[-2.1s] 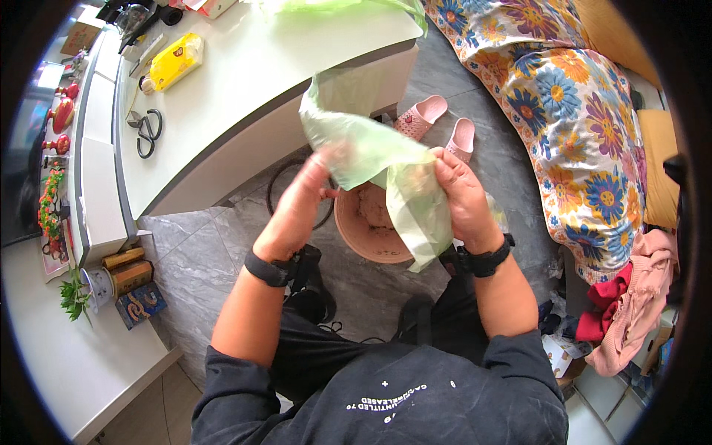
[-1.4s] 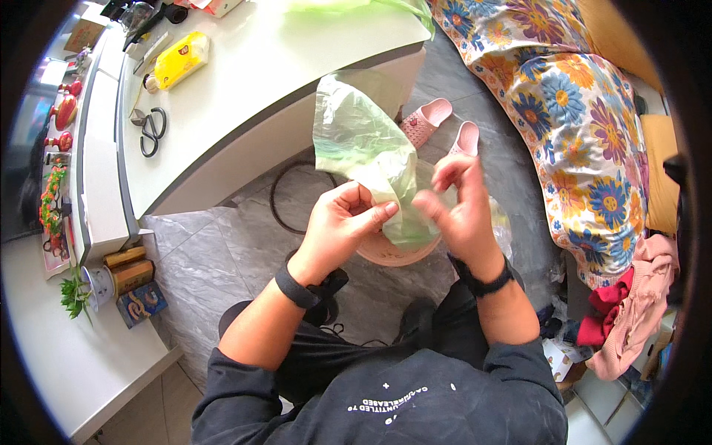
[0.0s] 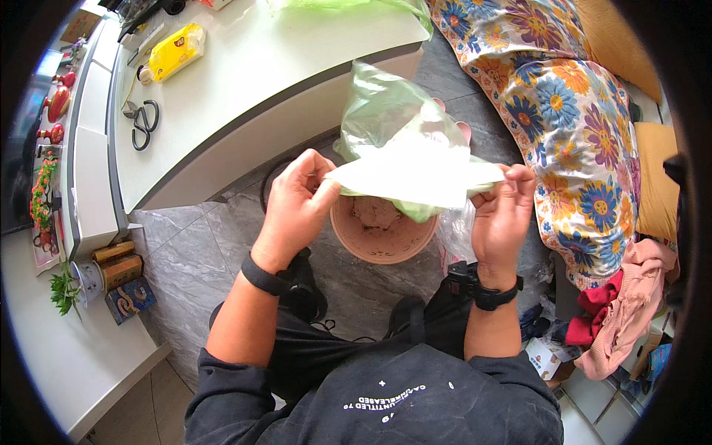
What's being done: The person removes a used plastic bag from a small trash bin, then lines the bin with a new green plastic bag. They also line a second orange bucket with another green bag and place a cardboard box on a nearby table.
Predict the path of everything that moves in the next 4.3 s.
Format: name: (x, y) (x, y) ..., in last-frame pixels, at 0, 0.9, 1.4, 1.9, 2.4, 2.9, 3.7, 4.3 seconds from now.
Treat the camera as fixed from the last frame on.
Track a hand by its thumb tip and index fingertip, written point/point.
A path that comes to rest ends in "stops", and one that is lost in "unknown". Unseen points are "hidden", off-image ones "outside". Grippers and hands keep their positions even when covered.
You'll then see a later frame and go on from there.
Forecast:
green plastic bag: (406, 150) (406, 219) (405, 218) (406, 220) (370, 211) (386, 210) (379, 207) (384, 217)
left hand: (338, 180)/(330, 179) (387, 220)/(390, 204) (415, 263)/(436, 268) (420, 276)/(440, 282) (337, 187)/(330, 196) (327, 195)/(344, 185) (321, 208)/(321, 182) (339, 255)/(343, 245)
right hand: (498, 179)/(504, 175) (445, 286)/(445, 278) (404, 211)/(401, 193) (382, 199)/(382, 186) (378, 220)/(379, 219) (434, 214)/(415, 184) (442, 218)/(432, 190) (441, 241)/(432, 238)

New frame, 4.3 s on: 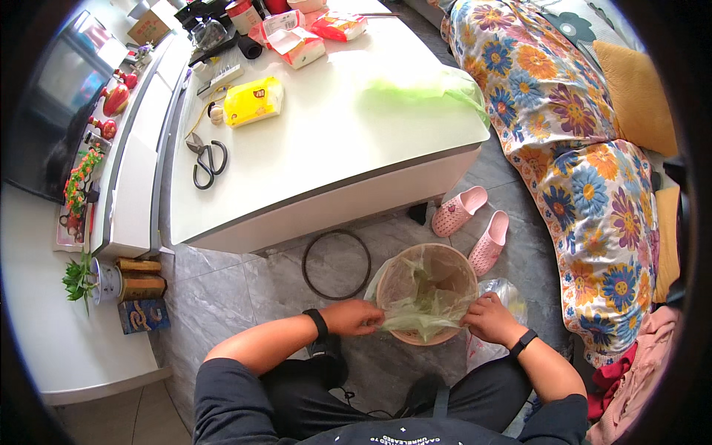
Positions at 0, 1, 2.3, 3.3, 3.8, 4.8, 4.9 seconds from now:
dark brown bin rim ring: (336, 265) (336, 265) (336, 265) (336, 265) (336, 265) (327, 284) (327, 287)
left hand: (375, 331)/(380, 321) (350, 324)/(370, 319) (386, 286)/(390, 264) (382, 284)/(386, 263) (344, 276)/(338, 261) (298, 292)/(297, 287) (294, 296)/(294, 290)
right hand: (472, 326)/(464, 323) (474, 327)/(461, 327) (404, 320)/(412, 294) (414, 301)/(415, 298) (452, 359)/(454, 347) (488, 299)/(475, 289) (495, 297)/(484, 287)

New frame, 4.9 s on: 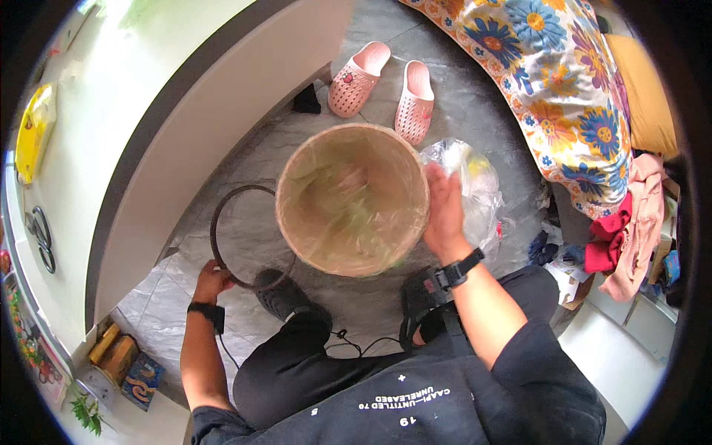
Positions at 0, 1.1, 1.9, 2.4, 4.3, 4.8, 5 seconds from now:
green plastic bag: (353, 202) (353, 202) (353, 202) (353, 202) outside outside outside
small pink trash bin: (353, 200) (353, 200) (353, 200) (353, 200) outside outside outside
dark brown bin rim ring: (254, 237) (354, 203) (355, 201) (355, 201) outside outside outside
clear plastic bag of trash: (469, 195) (469, 195) (469, 195) (469, 195) outside hidden hidden
left hand: (227, 271)/(225, 264) (280, 203)/(273, 160) (260, 196)/(258, 183) outside unknown
right hand: (455, 171)/(433, 161) (418, 176)/(419, 166) (434, 175)/(442, 161) (469, 223)/(488, 173) outside outside outside

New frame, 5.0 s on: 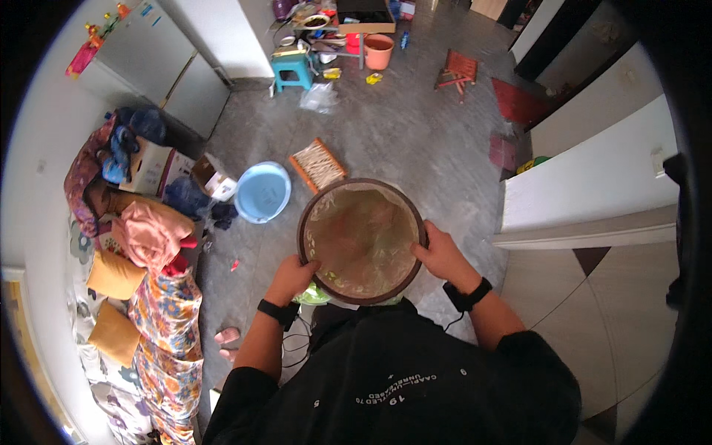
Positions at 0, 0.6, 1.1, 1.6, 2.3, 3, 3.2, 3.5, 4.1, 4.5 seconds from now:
green plastic bag: (362, 241) (431, 125) (409, 66) (382, 60) (409, 88) (406, 87) (403, 76) (406, 77) (417, 97) (414, 72)
small pink trash bin: (362, 240) (430, 126) (408, 67) (381, 62) (409, 89) (405, 89) (403, 78) (405, 79) (416, 99) (414, 74)
dark brown bin rim ring: (362, 241) (431, 123) (409, 65) (382, 60) (409, 89) (406, 89) (404, 78) (406, 79) (417, 99) (415, 72)
green plastic bag: (313, 295) (387, 169) (397, 114) (409, 96) (445, 91) (438, 86) (433, 87) (422, 103) (430, 130) (420, 116)
clear plastic bag of trash: hidden hidden (450, 73) (423, 50) (392, 64) (374, 86) (380, 82) stops
orange bucket: (378, 51) (378, 51) (378, 51) (378, 51) (378, 51) (378, 51) (378, 51) (378, 51) (400, 62) (403, 67)
left hand: (317, 261)/(312, 265) (395, 140)/(382, 153) (389, 88)/(384, 100) (390, 85)/(391, 96) (433, 99)/(432, 105) (426, 96)/(425, 99) (420, 93)/(422, 99) (410, 100)/(413, 109) (419, 126)/(419, 136) (413, 111)/(407, 118)
right hand: (409, 244)/(418, 233) (475, 119)/(485, 124) (445, 60)/(448, 61) (423, 46)/(422, 46) (390, 65)/(387, 64) (398, 76)/(393, 77) (403, 63)/(403, 65) (392, 44)/(394, 46) (399, 57)/(394, 56) (400, 60)/(394, 58)

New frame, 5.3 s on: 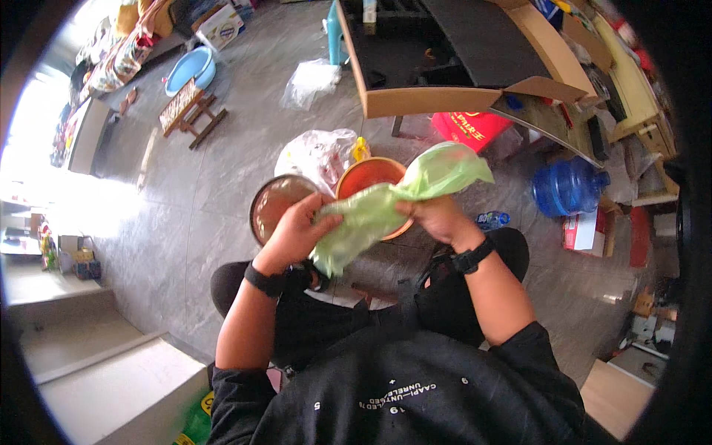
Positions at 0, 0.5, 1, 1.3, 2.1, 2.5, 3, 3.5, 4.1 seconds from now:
green plastic bag: (395, 202) (405, 194) (381, 184) (361, 182) (346, 174) (352, 159) (367, 152) (366, 144) (366, 145)
cardboard box with black foam lining: (456, 56) (456, 56) (456, 56) (456, 56) (456, 56) (465, 44) (426, 43) stops
left hand: (341, 220)/(337, 210) (363, 197)/(363, 175) (367, 200)/(364, 179) (330, 179)/(336, 173) (316, 127)/(318, 115) (362, 117)/(342, 78) (342, 94)/(343, 78) (348, 84)/(347, 78) (348, 94)/(341, 77)
right hand: (395, 205)/(392, 188) (404, 180)/(402, 174) (384, 192)/(379, 178) (412, 162)/(413, 148) (557, 101)/(535, 99) (533, 68)/(533, 71) (449, 85)/(501, 52) (447, 80)/(504, 48) unknown

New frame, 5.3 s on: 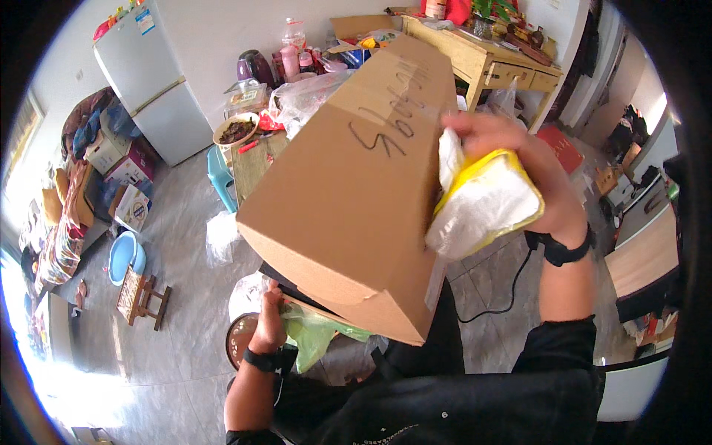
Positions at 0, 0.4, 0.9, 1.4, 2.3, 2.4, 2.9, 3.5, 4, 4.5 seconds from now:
green plastic bag: (311, 337) (303, 354) (294, 363) (285, 355) (270, 341) (270, 345) (277, 354) (359, 327) (349, 309) (325, 298)
cardboard box with black foam lining: (362, 195) (359, 214) (324, 217) (304, 240) (271, 235) (272, 237) (281, 239) (430, 220) (500, 252) (473, 256)
yellow tissue pack: (484, 200) (481, 185) (434, 179) (399, 198) (363, 149) (390, 131) (395, 119) stops
left hand: (275, 295)/(286, 273) (263, 313)/(276, 297) (243, 317)/(262, 306) (238, 342)/(238, 320) (217, 300)/(227, 289) (217, 303)/(226, 290) (215, 310)/(229, 295) (368, 294)/(370, 273) (317, 283)/(318, 273) (300, 273)/(290, 279)
right hand: (477, 231)/(465, 133) (500, 180)/(469, 136) (474, 150)/(423, 138) (436, 166)/(389, 158) (381, 140)/(362, 134) (402, 124)/(391, 120) (414, 126)/(412, 131) (503, 256)/(483, 252) (515, 283)/(510, 280) (490, 272)/(496, 277)

